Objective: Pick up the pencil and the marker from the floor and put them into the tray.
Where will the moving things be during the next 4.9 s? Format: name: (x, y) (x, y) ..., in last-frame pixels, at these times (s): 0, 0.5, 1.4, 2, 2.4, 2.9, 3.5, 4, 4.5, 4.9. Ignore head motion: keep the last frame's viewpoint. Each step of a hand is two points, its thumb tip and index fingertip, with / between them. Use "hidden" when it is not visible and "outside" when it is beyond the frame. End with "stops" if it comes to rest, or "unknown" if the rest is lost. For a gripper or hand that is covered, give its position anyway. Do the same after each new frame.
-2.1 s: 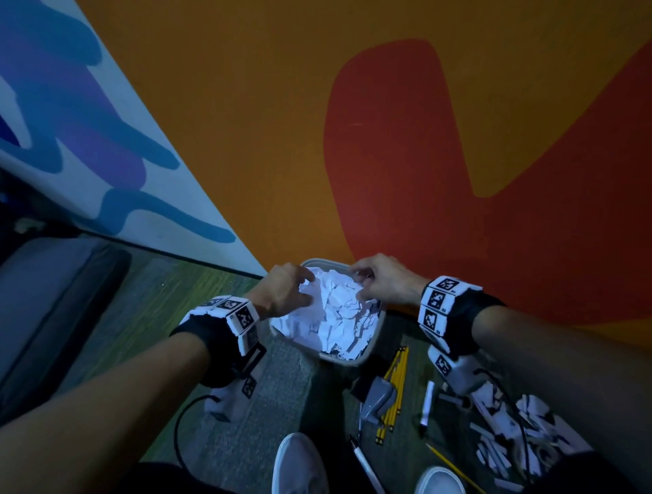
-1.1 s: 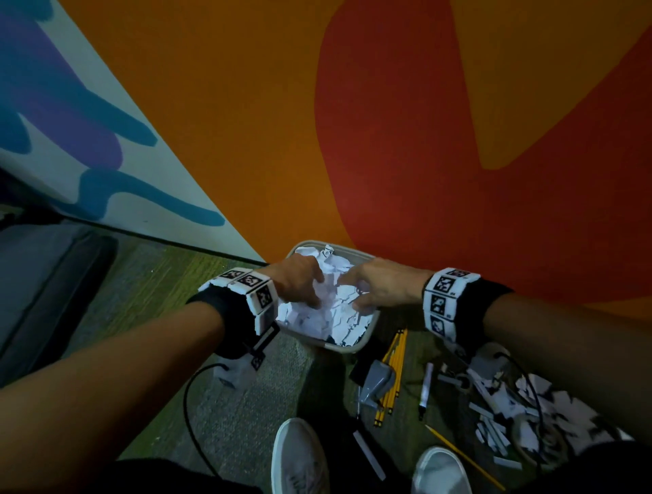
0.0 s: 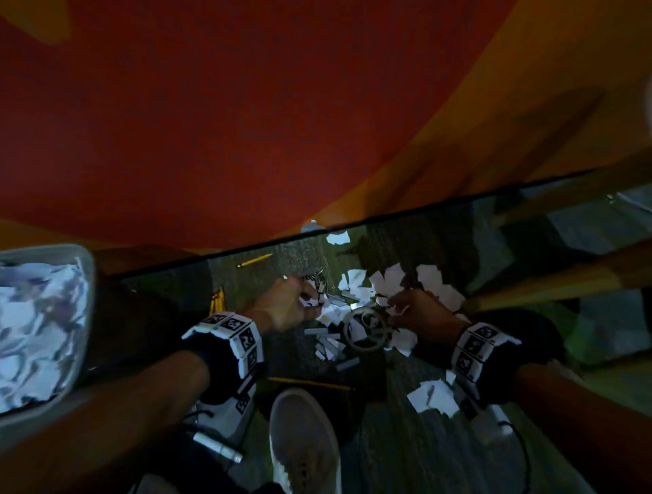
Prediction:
large tape ring: (365, 329) (355, 327) (228, 320) stops
bunch of white paper scraps: hidden hidden hidden hidden (349, 334) (337, 354) (348, 329) (346, 314) (349, 325) (355, 327)
left hand: (319, 311)/(315, 303) (344, 316)/(340, 306) (212, 302)/(220, 296) (309, 351)/(319, 348) (305, 353)/(311, 346) (299, 356)/(300, 353) (313, 343)/(322, 337) (325, 310)/(324, 304) (323, 309)/(325, 306) (333, 311)/(326, 311)
right hand: (388, 323)/(390, 314) (366, 312)/(373, 325) (301, 337)/(323, 354) (340, 352)/(348, 354) (355, 343)/(357, 345) (337, 356)/(334, 354) (344, 333)/(345, 329) (349, 321)/(345, 311) (355, 306)/(355, 314) (348, 336)/(352, 327)

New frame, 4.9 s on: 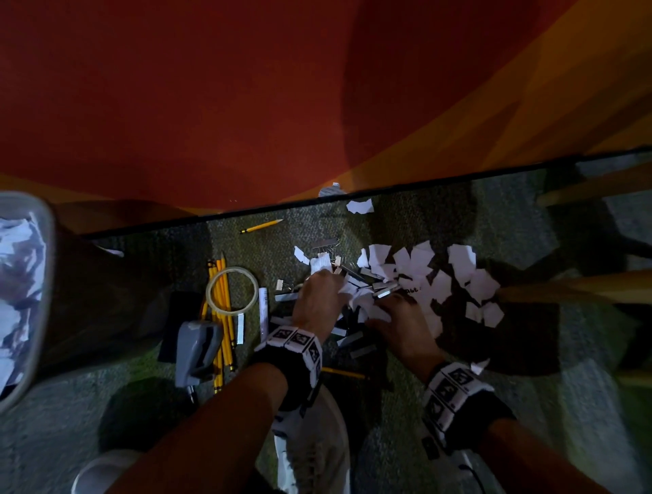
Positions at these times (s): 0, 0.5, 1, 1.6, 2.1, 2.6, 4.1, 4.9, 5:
bunch of white paper scraps: (347, 288) (351, 293) (325, 274) (319, 274) (314, 279) outside hidden hidden hidden
bunch of white paper scraps: (375, 311) (364, 307) (366, 293) (361, 307) (355, 285) (14, 153) hidden hidden hidden
small white paper scraps: hidden hidden hidden hidden hidden hidden (295, 310) (321, 261) (320, 258)
left hand: (351, 292)/(343, 290) (358, 293)/(353, 295) (322, 279)/(317, 289) (318, 279)/(312, 293) (311, 279)/(304, 292) outside (135, 231)/(129, 217) (333, 271)/(308, 252) (327, 267)/(310, 253)
right hand: (367, 321)/(371, 310) (374, 327)/(373, 322) (355, 298)/(354, 285) (365, 314)/(359, 304) (345, 287)/(360, 298) outside (217, 229)/(211, 214) (352, 267)/(349, 276) (348, 262)/(345, 272)

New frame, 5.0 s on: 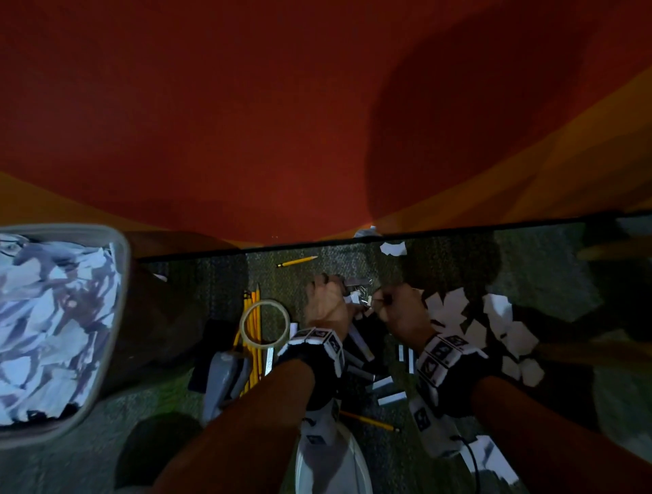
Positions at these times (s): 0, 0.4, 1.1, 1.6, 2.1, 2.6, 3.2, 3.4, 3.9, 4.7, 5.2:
small white paper scraps: (352, 297) (331, 290) (335, 294) (342, 303) (335, 263) (331, 257) (157, 248) outside hidden hidden hidden
torn white paper piece: (393, 247) (393, 247) (393, 247) (391, 247) (362, 241) (359, 242) (240, 248) (28, 298) hidden hidden hidden
left hand: (359, 307)/(342, 291) (332, 290)/(328, 286) (338, 299)/(340, 301) (340, 305)/(342, 306) (345, 265)/(337, 261) (341, 258)/(334, 254) (179, 252)/(166, 246) outside outside (365, 325)/(357, 293) (410, 348)/(415, 334)
right hand: (380, 304)/(377, 314) (381, 295)/(373, 302) (382, 276)/(377, 285) (387, 250)/(404, 256) (366, 241)/(372, 245) (364, 225)/(365, 238) (230, 229)/(245, 247) (7, 276)/(36, 284) outside/(11, 279) (472, 328)/(486, 341) (440, 366)/(442, 348)

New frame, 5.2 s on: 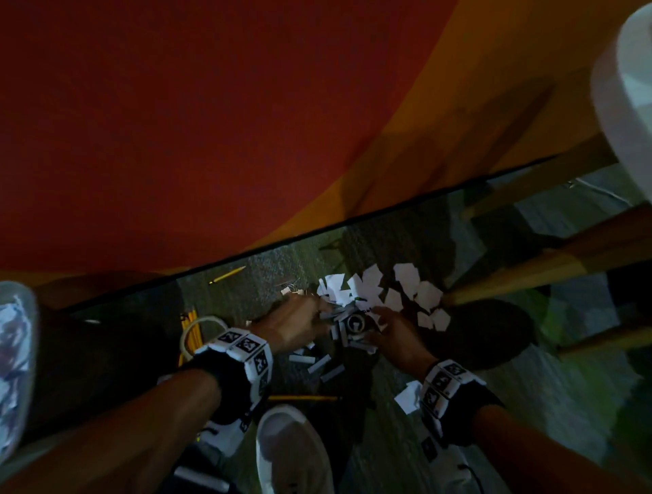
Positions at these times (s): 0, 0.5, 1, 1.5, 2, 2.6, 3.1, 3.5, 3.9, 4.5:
small tape roll: (356, 324) (356, 324) (356, 324) (328, 328) (301, 333) hidden hidden hidden hidden (296, 332)
bunch of white paper scraps: (332, 286) (332, 286) (332, 286) (332, 286) (332, 286) (344, 290) (340, 286) (347, 284) (348, 284) (288, 243)
bunch of white paper scraps: (369, 284) (369, 284) (369, 284) (369, 284) (369, 284) (370, 285) (359, 288) (377, 286) (364, 290) (345, 265)
left hand: (327, 324)/(333, 312) (330, 341)/(355, 327) (304, 349)/(314, 343) (324, 339)/(333, 318) (301, 340)/(307, 322) (338, 295)/(339, 278) (327, 281)/(333, 279) (341, 291)/(335, 267) (331, 280)/(336, 279) (292, 242)/(288, 249)
right hand: (362, 333)/(364, 318) (355, 337)/(354, 323) (357, 336)/(344, 330) (342, 328)/(332, 325) (331, 332)/(327, 329) (378, 273)/(379, 278) (354, 290)/(354, 286) (369, 286)/(369, 281) (357, 289)/(357, 274) (342, 270)/(341, 270)

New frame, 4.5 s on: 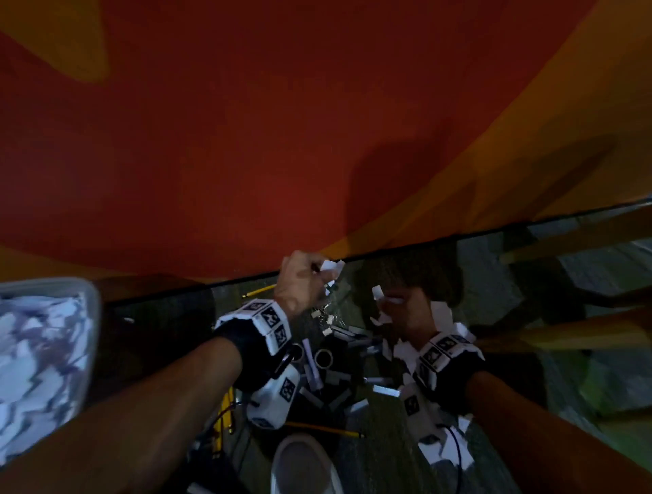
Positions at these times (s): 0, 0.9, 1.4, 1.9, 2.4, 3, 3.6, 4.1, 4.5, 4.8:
bunch of white paper scraps: (331, 269) outside outside hidden hidden hidden hidden hidden hidden hidden
bunch of white paper scraps: (381, 296) outside (26, 339) hidden hidden hidden hidden hidden hidden hidden
small white paper scraps: hidden hidden hidden hidden hidden hidden (388, 314) (382, 321) (376, 327) (372, 320)
bunch of white paper scraps: hidden hidden hidden hidden (431, 370) (412, 349) (428, 352) (402, 393) (415, 349) (398, 348)
left hand: (336, 269)/(331, 275) outside outside outside/(13, 292) (345, 326)/(345, 311) (387, 354)/(387, 346) (375, 316)/(383, 317) (371, 323)/(376, 325) (374, 325)/(373, 329) (368, 323)/(372, 325)
right hand: (378, 301)/(377, 301) outside (24, 316)/(22, 307) (111, 282)/(118, 238) (408, 323)/(401, 314) (402, 356)/(419, 324) (425, 353)/(420, 350) (405, 402)/(404, 380) (410, 351)/(411, 355) (402, 351)/(397, 349)

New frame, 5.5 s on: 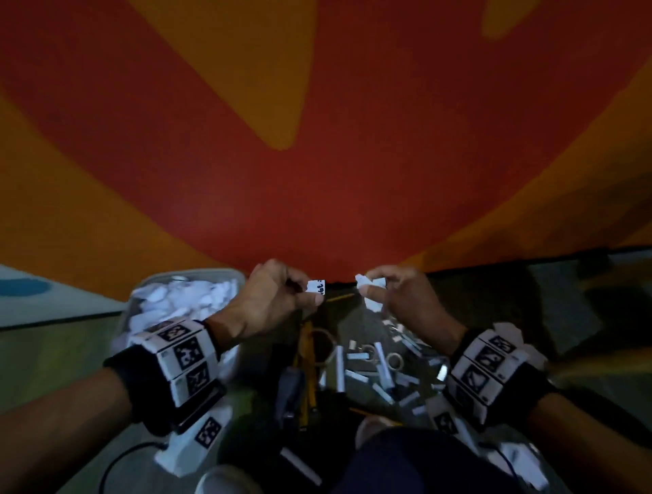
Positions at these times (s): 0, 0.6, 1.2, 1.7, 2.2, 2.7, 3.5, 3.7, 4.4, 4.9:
small white paper scraps: (316, 287) (164, 295) hidden hidden hidden hidden hidden hidden hidden hidden
bunch of white paper scraps: (371, 289) (177, 293) hidden hidden hidden hidden hidden hidden hidden hidden
bunch of white paper scraps: hidden hidden hidden (485, 403) (487, 404) (490, 410) (478, 362) (479, 363) (458, 331) (455, 332)
bunch of torn white paper pieces: (506, 457) (506, 457) (506, 457) (506, 457) (514, 457) (513, 439) (546, 385) (547, 387) (528, 355) (513, 341)
left hand: (315, 297)/(292, 304) (160, 312)/(167, 290) (232, 271)/(232, 253) (412, 317)/(409, 308) (480, 413)/(488, 398) (473, 407)/(482, 407) (464, 361)/(473, 356) (465, 364)/(472, 365) (440, 329)/(448, 311) (447, 326)/(442, 324)
right hand: (358, 289)/(362, 287) (183, 302)/(177, 279) (282, 265)/(260, 239) (463, 344)/(454, 329) (501, 472)/(537, 422) (508, 443)/(509, 433) (530, 379)/(545, 379) (534, 383)/(541, 384) (519, 362)/(519, 360) (510, 355)/(516, 356)

